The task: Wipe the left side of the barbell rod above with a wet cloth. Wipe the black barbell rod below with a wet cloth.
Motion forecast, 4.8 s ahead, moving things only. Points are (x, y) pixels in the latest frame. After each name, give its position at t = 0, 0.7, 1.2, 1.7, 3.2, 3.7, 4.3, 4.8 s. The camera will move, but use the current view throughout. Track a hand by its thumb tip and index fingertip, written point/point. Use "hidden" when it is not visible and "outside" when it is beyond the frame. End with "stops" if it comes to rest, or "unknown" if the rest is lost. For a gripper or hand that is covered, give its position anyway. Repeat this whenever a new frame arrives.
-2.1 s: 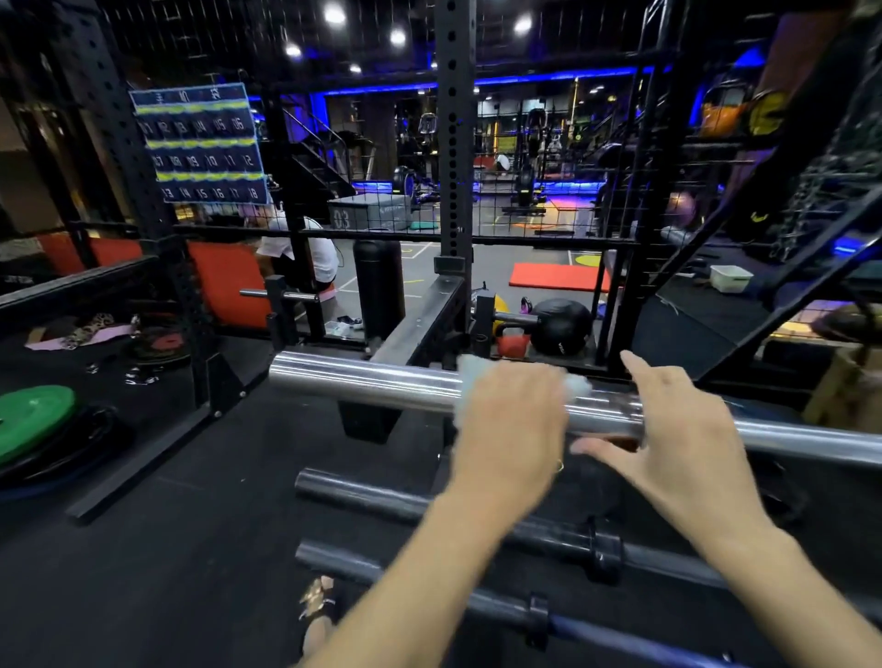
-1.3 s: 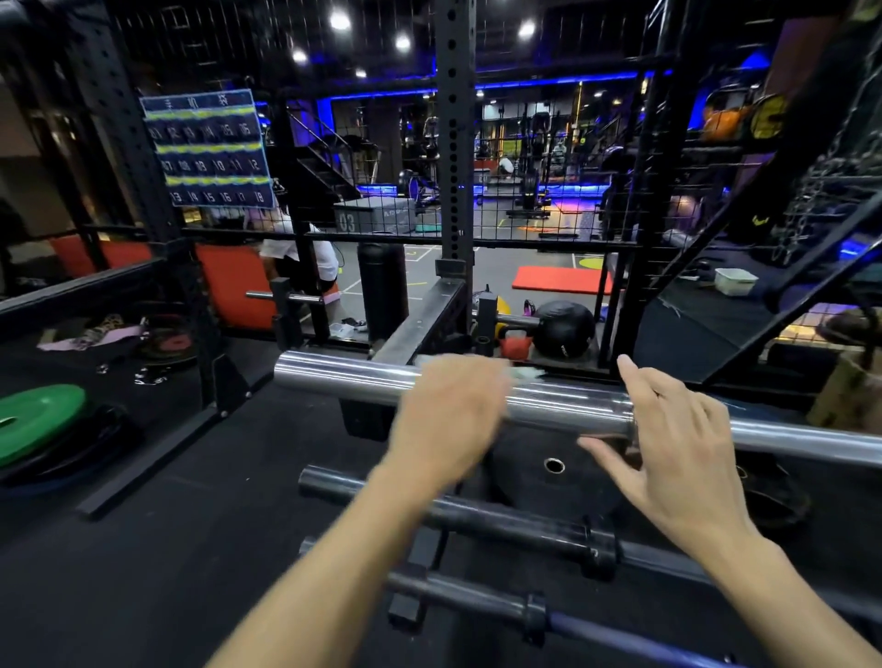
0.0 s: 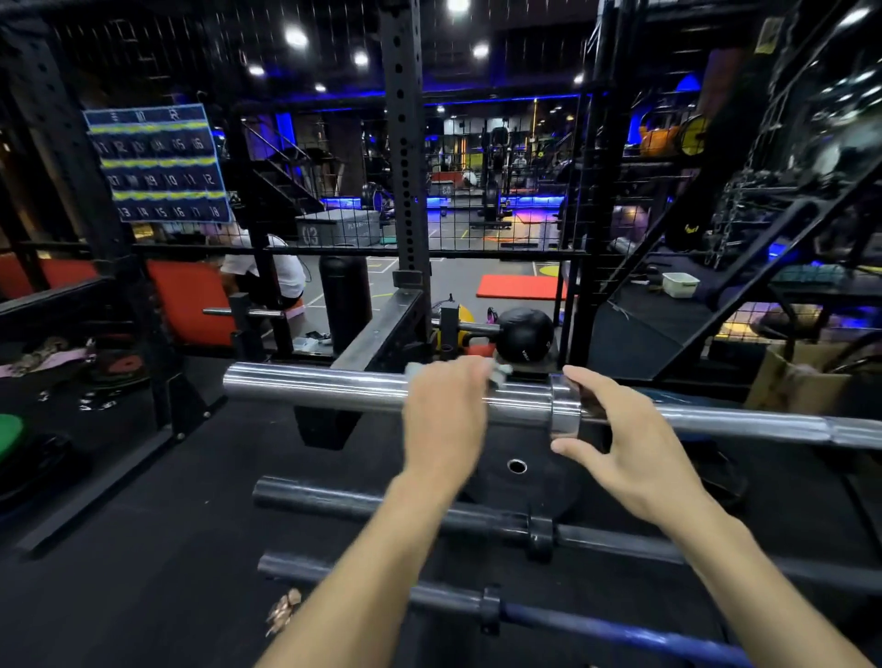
light blue cloth: (475, 369) (542, 387) (237, 366) (207, 375) (539, 642) (561, 486) (528, 500) (538, 493)
left hand: (471, 364)/(488, 387) (535, 393)/(536, 376) (221, 354)/(237, 371) (213, 373)/(221, 405) (519, 601)/(534, 615) (518, 531)/(507, 496) (521, 539)/(505, 508) (522, 563)/(510, 510)
right hand: (552, 445)/(564, 368) (547, 453)/(585, 352) (545, 454)/(559, 374) (555, 454)/(572, 380) (544, 622)/(526, 611) (560, 478)/(562, 482) (540, 494)/(558, 524) (548, 476)/(576, 501)

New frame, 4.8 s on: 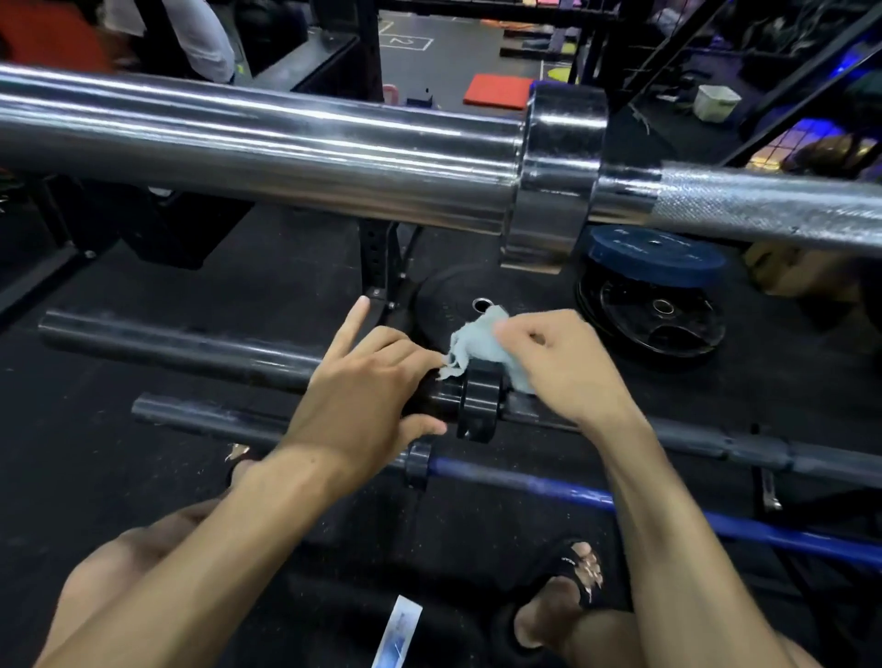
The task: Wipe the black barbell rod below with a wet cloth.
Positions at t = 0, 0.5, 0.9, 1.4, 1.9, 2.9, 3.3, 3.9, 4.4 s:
light blue cloth: (484, 346) (466, 374) (471, 377) (463, 392) (482, 371) (468, 380) (481, 376) (530, 364) (434, 411)
left hand: (447, 436)/(440, 366) (452, 417)/(426, 369) (448, 433)/(431, 365) (453, 409)/(435, 360) (451, 435)/(430, 366) (458, 433)/(444, 364) (454, 432)/(440, 361) (447, 417)/(442, 353) (448, 399)/(482, 405)
right hand: (503, 322)/(539, 360) (479, 361)/(461, 358) (464, 374)/(462, 360) (466, 387)/(480, 392) (478, 360)/(464, 352) (459, 347)/(461, 368) (489, 362)/(464, 354) (559, 311)/(536, 367) (445, 395)/(423, 350)

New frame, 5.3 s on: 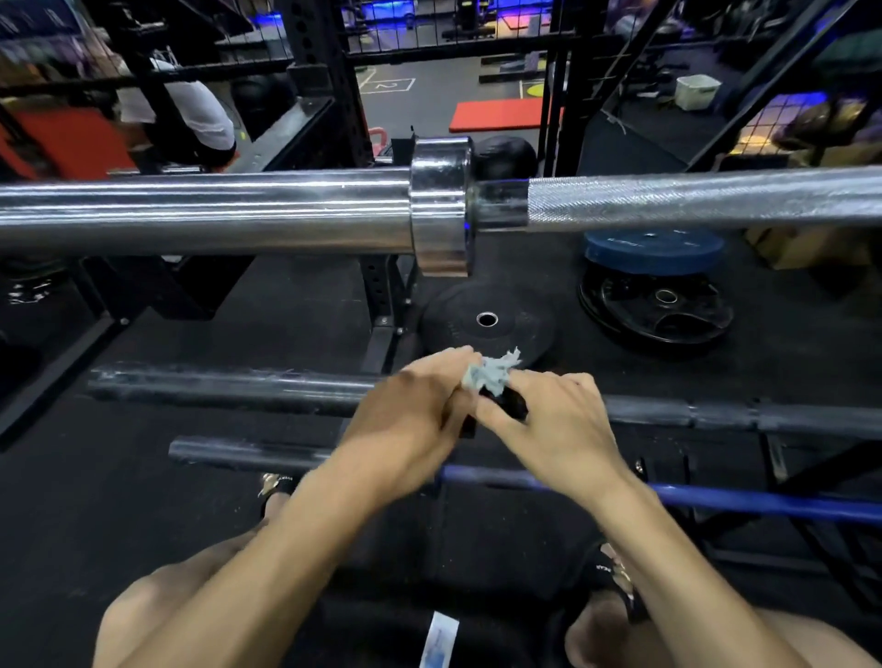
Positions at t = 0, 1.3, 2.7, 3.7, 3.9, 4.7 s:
light blue cloth: (488, 372) (430, 345) (398, 391) (336, 375) (399, 367) (402, 375)
left hand: (466, 386)/(486, 375) (413, 331)/(409, 360) (394, 439)/(401, 397) (308, 357)/(315, 371) (413, 376)/(422, 371) (437, 401)/(444, 365)
right hand: (473, 390)/(506, 417) (445, 439)/(480, 395) (458, 368)/(451, 348) (475, 355)/(474, 377) (472, 355)/(474, 373) (451, 361)/(450, 367)

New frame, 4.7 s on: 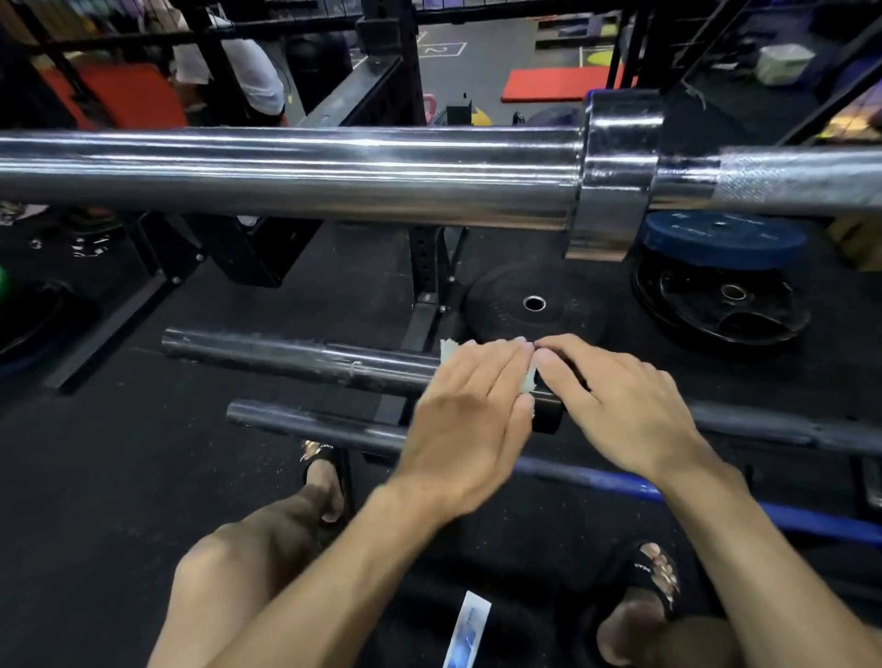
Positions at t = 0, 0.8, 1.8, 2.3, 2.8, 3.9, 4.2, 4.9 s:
light blue cloth: (485, 361) (435, 347) (410, 345) (496, 382) (404, 326) (503, 381) (485, 350) (359, 338)
left hand: (524, 393)/(529, 354) (418, 343)/(424, 345) (395, 353)/(407, 353) (458, 381)/(474, 360) (392, 325)/(397, 340) (474, 390)/(491, 361) (454, 344)/(465, 357) (340, 336)/(360, 348)
right hand: (545, 352)/(535, 356) (563, 348)/(563, 376) (563, 343)/(572, 378) (562, 341)/(573, 378) (560, 344)/(548, 355) (565, 330)/(561, 362) (566, 331)/(567, 375) (566, 336)/(566, 369)

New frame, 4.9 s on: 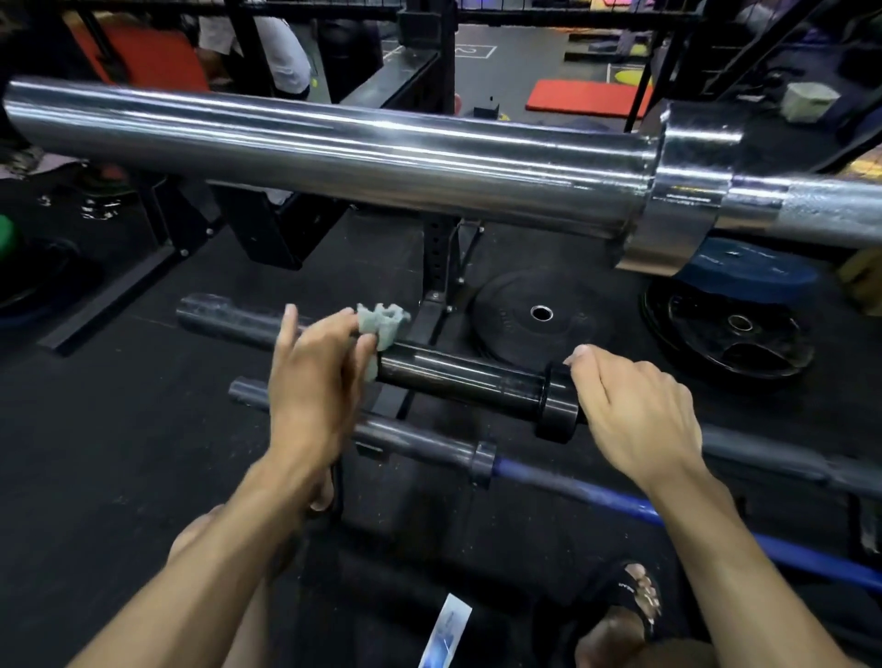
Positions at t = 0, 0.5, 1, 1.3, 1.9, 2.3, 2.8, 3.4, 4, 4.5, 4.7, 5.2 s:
light blue cloth: (379, 331) (396, 373) (443, 378) (467, 379) (488, 382) (381, 350) (447, 357) (340, 333) (384, 360) (327, 306) (253, 278) (280, 305)
left hand: (362, 326)/(379, 340) (405, 362)/(395, 353) (493, 319)/(453, 368) (507, 333)/(486, 359) (508, 346)/(500, 334) (415, 334)/(418, 344) (544, 348)/(521, 375) (313, 303)/(328, 308) (370, 321)/(377, 331) (335, 289)/(331, 312) (247, 247)/(255, 297) (290, 295)/(293, 294)
right hand: (589, 350)/(584, 383) (594, 347)/(593, 392) (592, 342)/(600, 396) (591, 344)/(598, 395) (589, 344)/(600, 396) (592, 347)/(594, 387) (588, 354)/(598, 393) (492, 380)/(510, 353) (422, 378)/(443, 340) (418, 391)/(443, 342) (422, 403)/(443, 347) (424, 408)/(429, 344)

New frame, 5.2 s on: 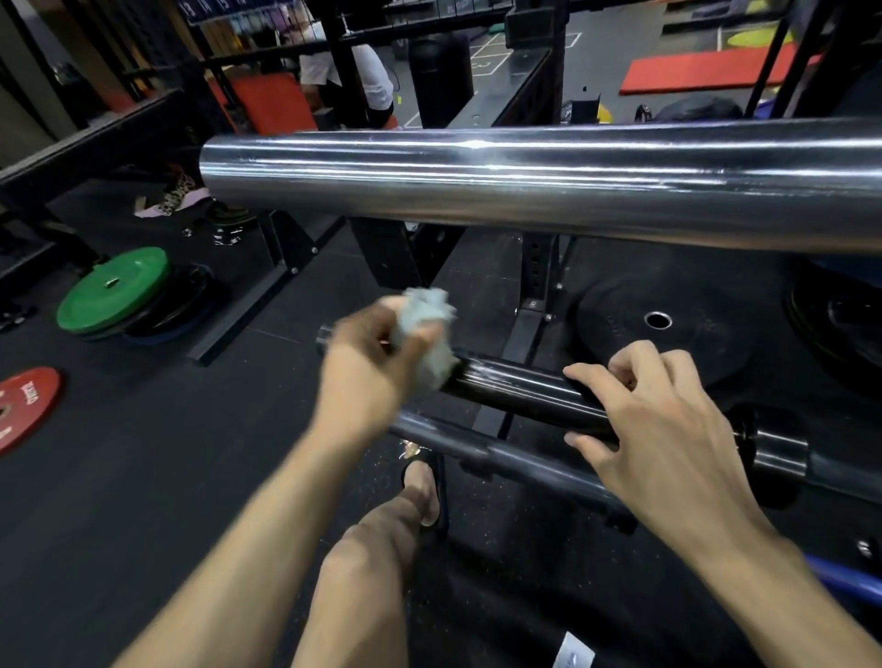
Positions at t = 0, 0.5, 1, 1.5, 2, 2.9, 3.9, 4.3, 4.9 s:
light blue cloth: (425, 337) (464, 340) (493, 360) (441, 287) (535, 384) (364, 327) (441, 339) (383, 324) (438, 348)
left hand: (435, 327)/(436, 325) (451, 326)/(448, 321) (499, 329)/(477, 352) (427, 288)/(424, 282) (538, 425)/(565, 402) (355, 354)/(368, 330) (419, 360)/(434, 365) (359, 339)/(376, 332) (424, 375)/(447, 372)
right hand: (576, 449)/(582, 377) (575, 443)/(579, 373) (576, 443)/(578, 375) (570, 442)/(579, 360) (572, 440)/(575, 371) (548, 433)/(550, 357) (537, 432)/(540, 360) (531, 423)/(547, 358) (528, 428)/(551, 371)

